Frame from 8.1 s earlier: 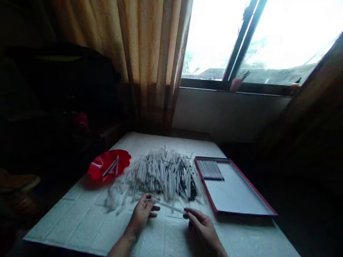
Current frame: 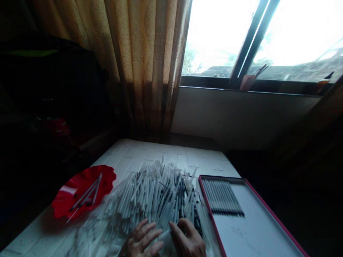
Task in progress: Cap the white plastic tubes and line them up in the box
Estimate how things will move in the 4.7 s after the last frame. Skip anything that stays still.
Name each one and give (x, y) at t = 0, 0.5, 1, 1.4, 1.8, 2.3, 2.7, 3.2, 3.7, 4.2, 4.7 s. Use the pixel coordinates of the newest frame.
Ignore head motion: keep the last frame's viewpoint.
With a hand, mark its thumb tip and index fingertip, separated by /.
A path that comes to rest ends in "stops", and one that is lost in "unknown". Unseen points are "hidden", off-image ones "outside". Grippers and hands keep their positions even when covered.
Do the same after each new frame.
white plastic pen tube: (167, 232) (175, 225) (183, 219) (178, 225) (171, 231) (171, 243) (170, 248) (168, 250) (168, 255) outside (168, 254)
thin black ink refill: hidden hidden hidden (163, 224) (160, 226) (164, 240) (162, 244) (161, 247) (163, 254) (158, 252) hidden
left hand: (156, 249)/(161, 245) (155, 213)/(163, 207) (164, 187)/(166, 191) (151, 220)/(160, 221) (147, 222)/(157, 224) (152, 232)/(160, 235) (148, 236)/(160, 241) (146, 242)/(158, 247) (149, 251)/(158, 254) (141, 250)/(146, 227) (144, 250)/(149, 238)

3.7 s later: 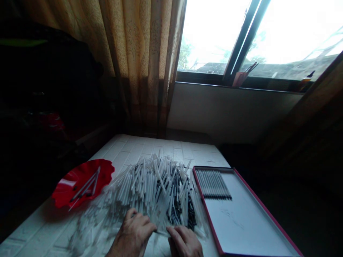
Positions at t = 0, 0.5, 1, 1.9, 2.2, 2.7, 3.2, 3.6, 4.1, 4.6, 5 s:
white plastic pen tube: (165, 233) (167, 234) (164, 233) (163, 235) (162, 237) (161, 240) (160, 237) (162, 238) (162, 237) (164, 236) (164, 234)
left hand: (147, 230)/(156, 232) (140, 229)/(144, 210) (143, 230)/(147, 221) (147, 236)/(150, 231) (151, 238)/(154, 234) (151, 241)/(156, 237) (153, 240)/(155, 236) (154, 239)/(156, 234) unknown
right hand: (172, 238)/(167, 230) (176, 239)/(171, 231) (174, 239)/(169, 231) (173, 242)/(169, 237) (171, 242)/(167, 237) (169, 245)/(165, 238) (168, 244)/(165, 238) (169, 245)/(168, 240) (170, 241)/(169, 235) (170, 242)/(169, 233) (170, 242)/(169, 228)

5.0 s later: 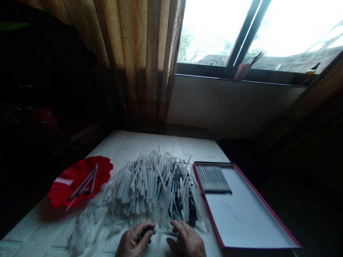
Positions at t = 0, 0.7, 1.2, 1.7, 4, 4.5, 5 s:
left hand: (152, 232)/(155, 229) (151, 231)/(154, 227) (151, 231)/(154, 226) (151, 230)/(154, 226) (115, 228)/(123, 219) unknown

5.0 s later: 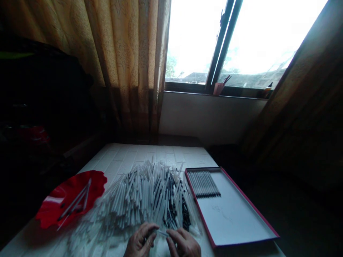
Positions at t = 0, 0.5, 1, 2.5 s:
left hand: (155, 234)/(159, 228) (157, 234)/(159, 230) (148, 225)/(154, 223) (146, 220)/(149, 224)

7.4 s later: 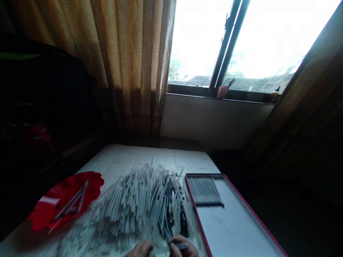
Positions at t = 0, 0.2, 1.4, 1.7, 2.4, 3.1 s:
white plastic pen tube: hidden (179, 235) (183, 225) (183, 226) (183, 228) (181, 233)
thin black ink refill: hidden hidden (155, 215) (151, 223) (149, 224) (153, 231)

